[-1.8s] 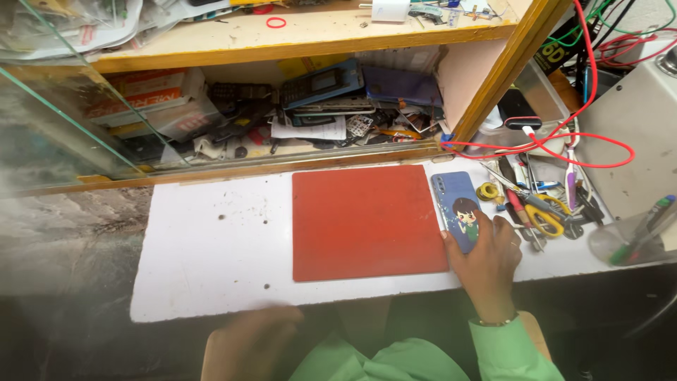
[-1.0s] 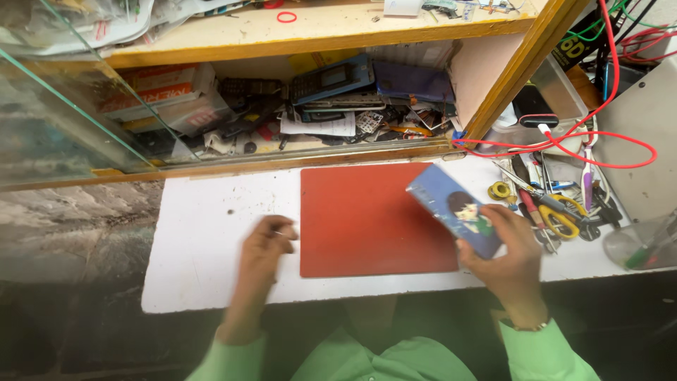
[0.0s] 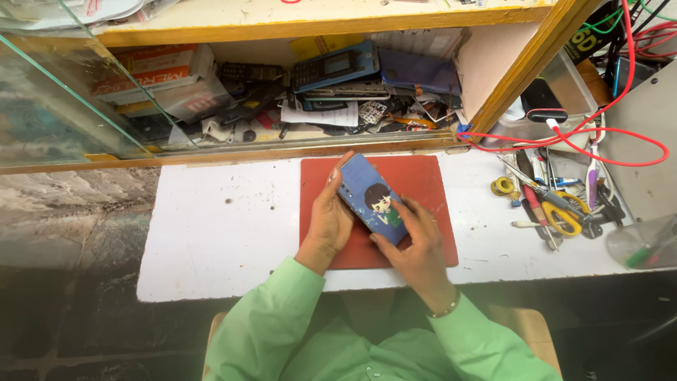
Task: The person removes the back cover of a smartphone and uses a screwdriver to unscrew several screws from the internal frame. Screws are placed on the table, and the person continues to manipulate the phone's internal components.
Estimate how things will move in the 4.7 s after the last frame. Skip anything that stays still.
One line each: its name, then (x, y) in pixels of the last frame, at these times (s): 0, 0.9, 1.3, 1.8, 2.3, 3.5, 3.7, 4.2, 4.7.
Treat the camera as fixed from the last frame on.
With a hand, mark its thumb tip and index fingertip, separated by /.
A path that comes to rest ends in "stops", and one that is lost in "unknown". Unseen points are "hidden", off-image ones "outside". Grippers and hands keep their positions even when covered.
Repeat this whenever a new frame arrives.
blue cartoon phone back cover: (373, 200) (364, 202) (364, 202) (367, 202) (366, 203) (372, 205) (373, 206) (381, 219) (395, 231)
left hand: (333, 172)/(351, 158) (353, 186)/(344, 154) (358, 188)/(347, 155) (361, 188)/(350, 154) (365, 188)/(355, 153) (369, 187)/(363, 153) (371, 187)/(366, 152) (372, 201)/(364, 153) (359, 190)/(363, 153)
right hand: (376, 237)/(395, 201) (389, 229)/(402, 212) (383, 208)/(390, 197) (376, 197)/(389, 180) (374, 187)/(380, 182) (366, 177)/(379, 166) (364, 180)/(370, 164) (380, 207)/(384, 201) (423, 217)/(428, 210)

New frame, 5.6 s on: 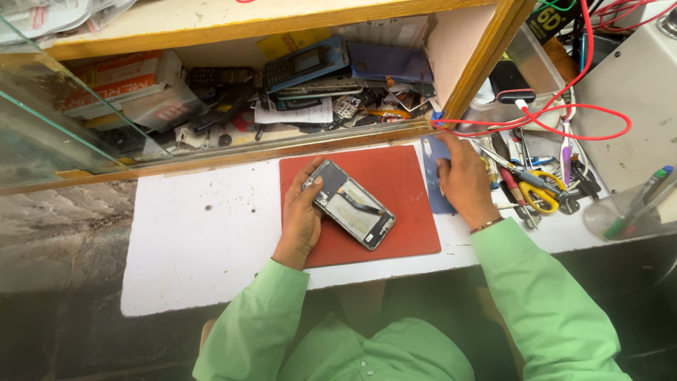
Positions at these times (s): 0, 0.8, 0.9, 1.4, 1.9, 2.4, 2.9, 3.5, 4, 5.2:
smartphone body: (349, 204) (347, 213) (344, 212) (355, 224) (355, 230) stops
gray precision screwdriver: (528, 179) (528, 179) (528, 179) (528, 179) (528, 179) (528, 179) (530, 177) (462, 230) (429, 233) (410, 228)
left hand: (319, 180)/(320, 160) (317, 201)/(306, 179) (310, 206)/(301, 183) (327, 249)/(304, 206) (326, 255)/(295, 209) (323, 272)/(291, 223) (329, 265)/(312, 216) (327, 265)/(311, 216) (329, 267)/(314, 216) (330, 279)/(318, 217)
right hand: (441, 160)/(443, 137) (434, 182)/(437, 150) (415, 210)/(424, 169) (389, 247)/(397, 183) (414, 235)/(426, 206) (454, 236)/(462, 215) (531, 184)/(531, 170) (468, 242)/(475, 218) (436, 245)/(439, 224) (418, 240)/(412, 211)

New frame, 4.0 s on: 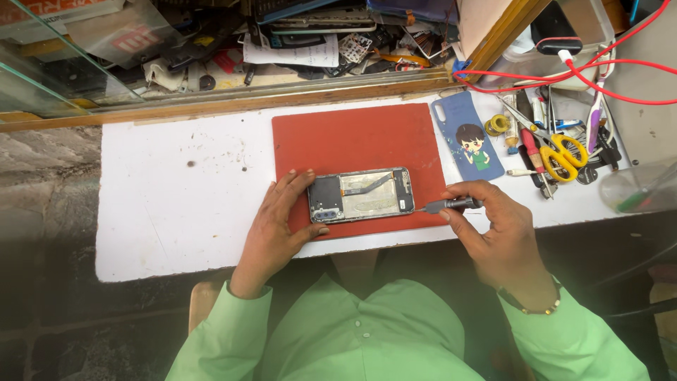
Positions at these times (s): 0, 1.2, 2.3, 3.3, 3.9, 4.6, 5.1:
gray precision screwdriver: (450, 204) (430, 198) (427, 202) (426, 200) (430, 203) stops
left hand: (326, 230)/(311, 175) (327, 243)/(315, 177) stops
right hand: (445, 213)/(449, 191) (425, 207)/(422, 175) (418, 215)/(442, 192) (420, 209)/(441, 195) (412, 208)/(443, 192) (424, 210)/(446, 194) (423, 208)/(449, 191)

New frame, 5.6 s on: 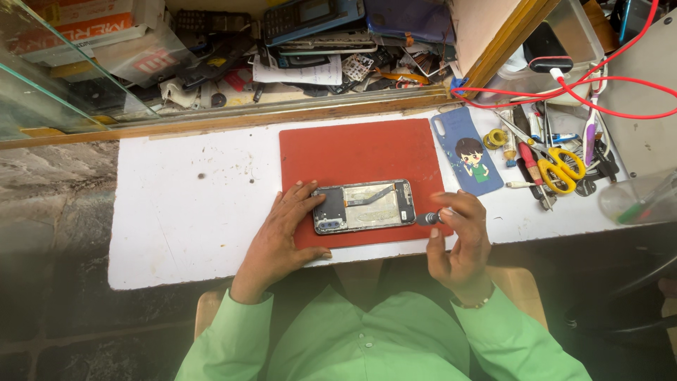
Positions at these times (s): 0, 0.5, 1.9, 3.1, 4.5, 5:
gray precision screwdriver: (429, 218) (434, 211) (447, 199) (430, 212) (422, 211) (420, 210)
left hand: (328, 257)/(323, 197) (376, 253)/(372, 214) (260, 176)/(254, 177) (243, 173)/(238, 163) (228, 170)/(221, 162) (229, 171)/(222, 161)
right hand: (432, 225)/(448, 209) (423, 221)/(452, 202) (443, 208)/(479, 188) (427, 222)/(453, 198) (418, 220)/(437, 201) (410, 220)/(431, 199)

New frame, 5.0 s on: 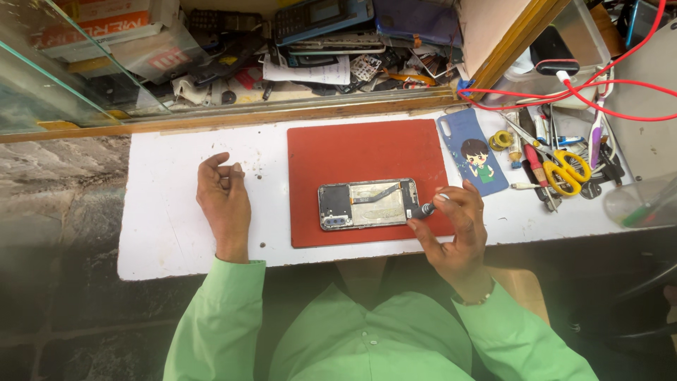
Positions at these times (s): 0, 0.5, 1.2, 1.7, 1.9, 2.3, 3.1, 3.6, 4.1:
left hand: (237, 168)/(230, 158) (237, 167)/(230, 159) (238, 168)/(230, 159) (238, 168)/(230, 159) (238, 168)/(230, 159) (238, 168)/(230, 159) (357, 220)/(352, 204) (407, 225)/(402, 220) (409, 220)/(401, 219)

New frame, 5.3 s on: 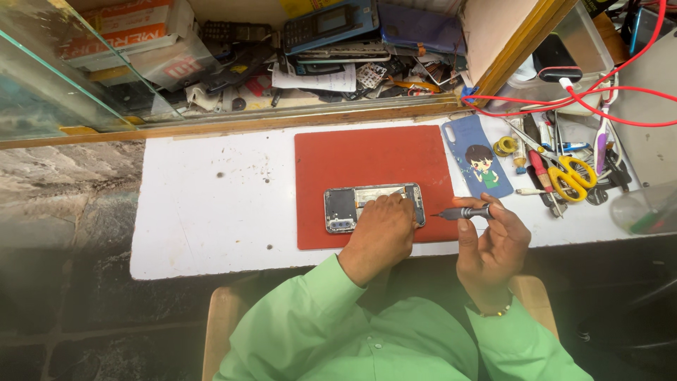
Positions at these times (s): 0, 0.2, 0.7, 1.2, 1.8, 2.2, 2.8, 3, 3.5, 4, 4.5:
gray precision screwdriver: (463, 213) (460, 213) (449, 203) (441, 199) (427, 192) stops
left hand: (412, 221)/(405, 218) (413, 220)/(406, 217) (278, 168)/(270, 167) (260, 168)/(255, 171) (250, 164)/(251, 163) (249, 164)/(244, 159) (249, 160)/(242, 156) (283, 174)/(276, 166) (356, 203)/(353, 193) (359, 206)/(356, 197) (360, 206)/(356, 198)
right hand: (460, 222)/(492, 209) (457, 221)/(490, 206) (445, 212)/(476, 194) (437, 208)/(465, 187) (422, 206)/(439, 177) (424, 206)/(441, 175) (420, 204)/(437, 181) (425, 207)/(438, 184) (423, 206)/(437, 184) (425, 202)/(440, 180) (431, 202)/(446, 178)

